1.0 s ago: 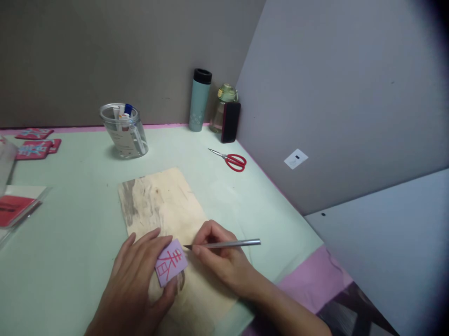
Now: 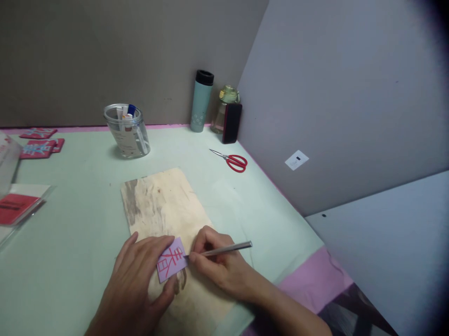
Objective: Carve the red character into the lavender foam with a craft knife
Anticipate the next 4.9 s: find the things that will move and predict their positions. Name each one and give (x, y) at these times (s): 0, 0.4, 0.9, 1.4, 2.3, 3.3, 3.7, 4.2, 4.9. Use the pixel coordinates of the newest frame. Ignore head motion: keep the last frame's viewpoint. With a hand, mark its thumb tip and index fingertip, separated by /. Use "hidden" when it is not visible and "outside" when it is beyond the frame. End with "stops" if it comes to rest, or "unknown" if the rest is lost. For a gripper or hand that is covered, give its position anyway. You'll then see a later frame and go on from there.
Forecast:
silver craft knife: (218, 250) (220, 251) (220, 253) (219, 253) (217, 257) (216, 274) (214, 275) (212, 285) (214, 270)
right hand: (190, 258)/(200, 262) (190, 257)/(202, 262) (192, 258)/(200, 262) (191, 257)/(199, 261) (191, 260)/(200, 264) (189, 268)/(197, 273) (188, 267)/(197, 273) (187, 273)/(195, 279) (188, 264)/(196, 271)

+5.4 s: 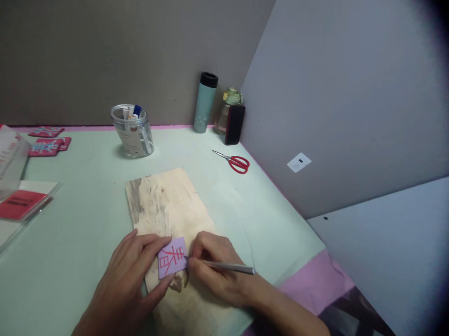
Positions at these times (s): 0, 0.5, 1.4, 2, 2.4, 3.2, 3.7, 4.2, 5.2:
silver craft knife: (219, 264) (220, 262) (208, 302) (201, 311) (220, 297) (218, 292) (201, 317) (202, 309) (221, 296)
right hand: (193, 261)/(201, 267) (193, 260)/(203, 266) (188, 274)/(191, 291) (184, 272)/(191, 289) (203, 260)/(200, 279) (193, 268)/(195, 281) (182, 276)/(190, 290) (177, 276)/(192, 285) (195, 268)/(196, 286)

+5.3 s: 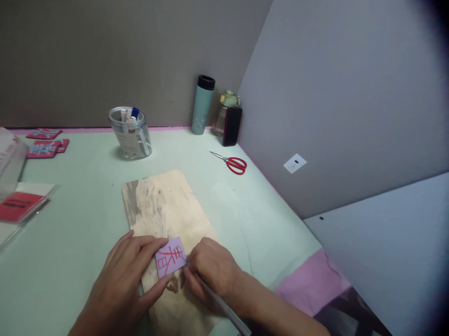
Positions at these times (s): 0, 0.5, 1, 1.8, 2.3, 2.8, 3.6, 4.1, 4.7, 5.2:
lavender foam square with red character: (170, 258) (170, 258) (170, 258) (170, 249) (171, 253) (175, 247) stops
silver craft knife: (215, 295) (198, 317) (196, 310) (219, 247) (223, 244) (218, 241) (204, 267) (203, 267) (201, 272) (197, 251)
left hand: (169, 270)/(167, 242) (168, 271)/(166, 242) (169, 272)/(167, 241) (161, 263)/(167, 232) (154, 261)/(166, 230) (171, 261)/(169, 231) (168, 259)/(162, 246) stops
right hand: (190, 269)/(191, 286) (178, 276)/(186, 289) (181, 270)/(186, 286) (189, 250)/(198, 250) (194, 246)/(200, 248) (185, 244)/(192, 248) (179, 253)/(182, 261) (177, 255)/(180, 262) (177, 254)/(178, 263) (174, 249)/(181, 258)

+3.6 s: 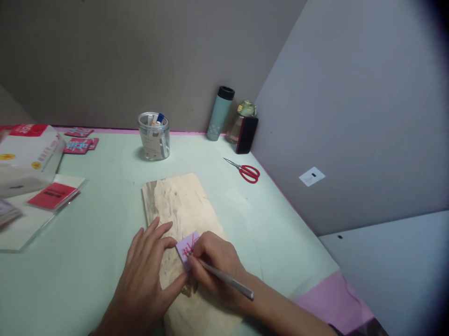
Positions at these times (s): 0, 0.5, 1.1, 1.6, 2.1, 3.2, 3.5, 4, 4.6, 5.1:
silver craft knife: (220, 274) (219, 274) (217, 279) (214, 256) (214, 252) (220, 262) (221, 263) (234, 258) (225, 269) (220, 273)
left hand: (181, 261)/(177, 248) (180, 262)/(177, 250) (179, 261)/(177, 249) (179, 261)/(177, 250) (181, 262)/(177, 250) (172, 262)/(167, 265) (174, 261)/(165, 265) (175, 262)/(165, 266) (179, 262)/(166, 263) (179, 263)/(166, 264)
right hand: (196, 256)/(198, 265) (193, 258)/(197, 265) (193, 257)/(195, 267) (191, 252)/(198, 262) (190, 250)/(199, 259) (192, 260)/(200, 270) (192, 260)/(201, 270) (200, 255)/(208, 265) (197, 261)/(204, 271) (195, 261)/(202, 273)

